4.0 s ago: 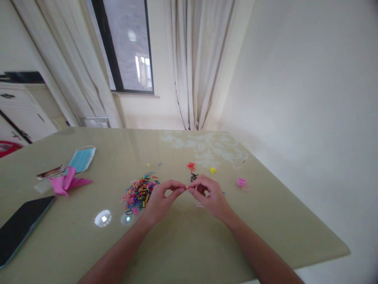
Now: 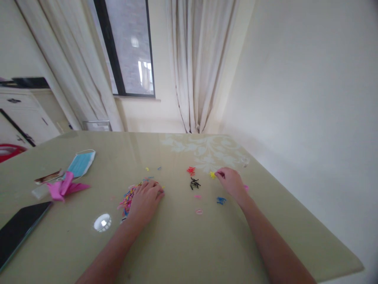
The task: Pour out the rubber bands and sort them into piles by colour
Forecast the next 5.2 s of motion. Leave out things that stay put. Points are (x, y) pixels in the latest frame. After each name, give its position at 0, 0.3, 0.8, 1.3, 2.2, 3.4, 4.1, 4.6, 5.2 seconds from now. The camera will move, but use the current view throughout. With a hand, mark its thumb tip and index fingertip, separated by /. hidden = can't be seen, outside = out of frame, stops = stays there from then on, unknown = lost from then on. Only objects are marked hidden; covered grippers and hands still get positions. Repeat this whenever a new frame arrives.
blue rubber band: hidden (166, 190) (181, 191) (183, 196) (208, 187) hidden hidden hidden hidden
blue rubber band: hidden hidden hidden hidden hidden (179, 189) (193, 191) (208, 187) (220, 199)
left hand: (161, 193)/(162, 195) (163, 190)/(164, 193) (178, 193)/(179, 192) (182, 198)/(183, 197) (159, 188)/(160, 187) (178, 188)/(179, 186) (182, 193)/(185, 191) (166, 190)/(167, 189) (157, 194)/(158, 188)
right hand: (217, 174)/(216, 177) (216, 172)/(215, 175) (186, 193)/(187, 189) (187, 198)/(185, 197) (213, 186)/(209, 187) (184, 196)/(185, 191) (195, 192)/(194, 194) (211, 187)/(211, 190) (220, 197)/(225, 201)

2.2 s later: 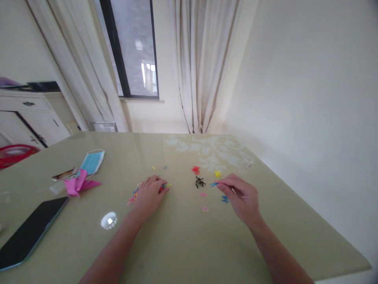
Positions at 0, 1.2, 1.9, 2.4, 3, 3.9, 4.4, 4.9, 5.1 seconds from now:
blue rubber band: hidden (186, 186) (199, 189) (214, 185) (225, 197) hidden hidden hidden hidden
yellow rubber band: hidden hidden hidden hidden hidden hidden (178, 176) (207, 184) (216, 175)
left hand: (166, 186)/(166, 185) (185, 185)/(186, 184) (189, 191)/(192, 189) (173, 187)/(173, 187) (164, 191)/(165, 186) (166, 184)/(166, 186) (178, 177)/(175, 176) (205, 185)/(206, 184) (214, 177)/(217, 177)
right hand: (219, 184)/(215, 185) (191, 193)/(191, 188) (202, 189)/(200, 191) (217, 185)/(216, 188) (225, 196)/(229, 200) (213, 181)/(224, 191) (218, 175)/(224, 188) (230, 169)/(233, 182) (233, 168)/(236, 182)

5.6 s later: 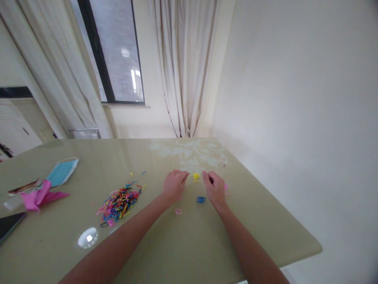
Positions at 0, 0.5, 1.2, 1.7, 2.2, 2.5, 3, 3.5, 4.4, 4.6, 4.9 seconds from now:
yellow rubber band: hidden hidden (151, 177) (165, 181) (194, 176) hidden hidden hidden hidden hidden hidden
left hand: (184, 177)/(189, 175) (145, 188)/(143, 190) (149, 178)/(151, 176) (163, 182)/(163, 182) (192, 176)/(196, 176) (181, 184)/(185, 186) (131, 179)/(136, 178) (130, 179)/(134, 177) (140, 190)/(143, 190) stops
right hand: (204, 172)/(209, 183) (200, 175)/(205, 186) (198, 176)/(203, 187) (206, 173)/(212, 184) (208, 173)/(213, 183) (203, 175)/(209, 186) (147, 184)/(150, 185) (140, 186)/(140, 183) (168, 176)/(167, 176) (170, 176)/(169, 176) (174, 172)/(174, 174)

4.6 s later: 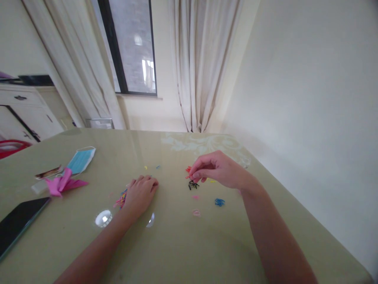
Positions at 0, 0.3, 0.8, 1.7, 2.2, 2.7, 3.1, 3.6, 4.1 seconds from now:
red rubber band: (188, 177) (196, 175) (193, 168) hidden hidden hidden hidden hidden hidden
black rubber band: hidden hidden hidden (168, 179) (175, 179) (192, 176) (194, 180) hidden hidden
left hand: (155, 186)/(156, 187) (155, 185)/(156, 187) (157, 177)/(158, 178) (169, 177)/(167, 177) (163, 176)/(163, 176) (155, 187)/(155, 189) (158, 187)/(160, 189) (169, 181)/(169, 181) (171, 185)/(171, 183)
right hand: (193, 178)/(190, 177) (197, 174)/(197, 176) (196, 166)/(195, 168) (169, 180)/(171, 182) (177, 180)/(180, 183) (196, 177)/(199, 181) (198, 178)/(198, 182) (184, 182)/(187, 184) (176, 184)/(176, 187)

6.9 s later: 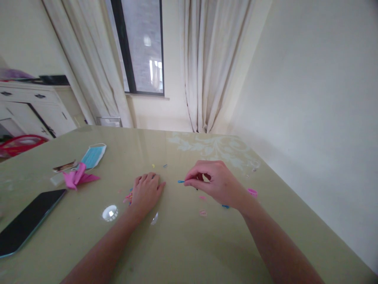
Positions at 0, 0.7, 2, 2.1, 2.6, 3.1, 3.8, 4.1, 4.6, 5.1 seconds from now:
blue rubber band: hidden hidden (183, 185) (183, 185) (194, 194) (225, 199) hidden hidden hidden hidden
grey-blue rubber band: (165, 166) (165, 166) (165, 166) (165, 166) (165, 166) (165, 166) (165, 165) (173, 165) (193, 194) (195, 193)
left hand: (163, 182)/(160, 182) (163, 182)/(163, 184) (181, 184)/(181, 184) (180, 182)/(180, 182) (193, 190)/(191, 192) (223, 197)/(227, 197) (163, 167)/(165, 169) (169, 166)/(171, 168) (188, 194)/(190, 195) (193, 195)/(195, 193)
right hand: (184, 183)/(186, 184) (185, 185)/(189, 186) (210, 173)/(211, 179) (210, 174)/(211, 180) (218, 173)/(218, 179) (222, 172)/(221, 177) (218, 173)/(217, 178) (215, 176)/(215, 181) (193, 194)/(193, 195) (196, 195)/(196, 197)

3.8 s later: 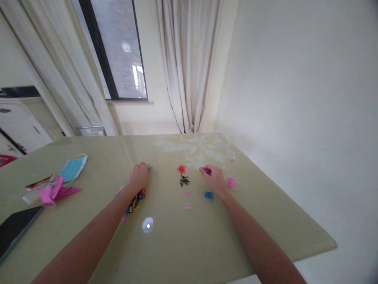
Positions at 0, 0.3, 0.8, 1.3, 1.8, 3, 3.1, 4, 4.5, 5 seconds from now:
grey-blue rubber band: (150, 167) (158, 166) (175, 189) (176, 187) (182, 183) hidden hidden hidden hidden hidden
pale pink rubber band: hidden hidden hidden hidden hidden (148, 179) (147, 178) (178, 190) (187, 191) (188, 203)
left hand: (148, 170)/(152, 171) (155, 167)/(157, 170) (172, 190)/(175, 192) (176, 190)/(178, 188) (149, 186)/(148, 185) (155, 175)/(155, 176) (155, 174)/(155, 176) (177, 191)/(176, 190) (157, 187)/(161, 184) (156, 187)/(156, 190)
right hand: (200, 168)/(200, 173) (198, 170)/(199, 175) (176, 189)/(177, 191) (178, 189)/(179, 192) (185, 186)/(186, 188) (181, 187)/(189, 194) (178, 189)/(187, 197) (178, 190)/(179, 192) (186, 188)/(188, 191) (187, 202)/(189, 205)

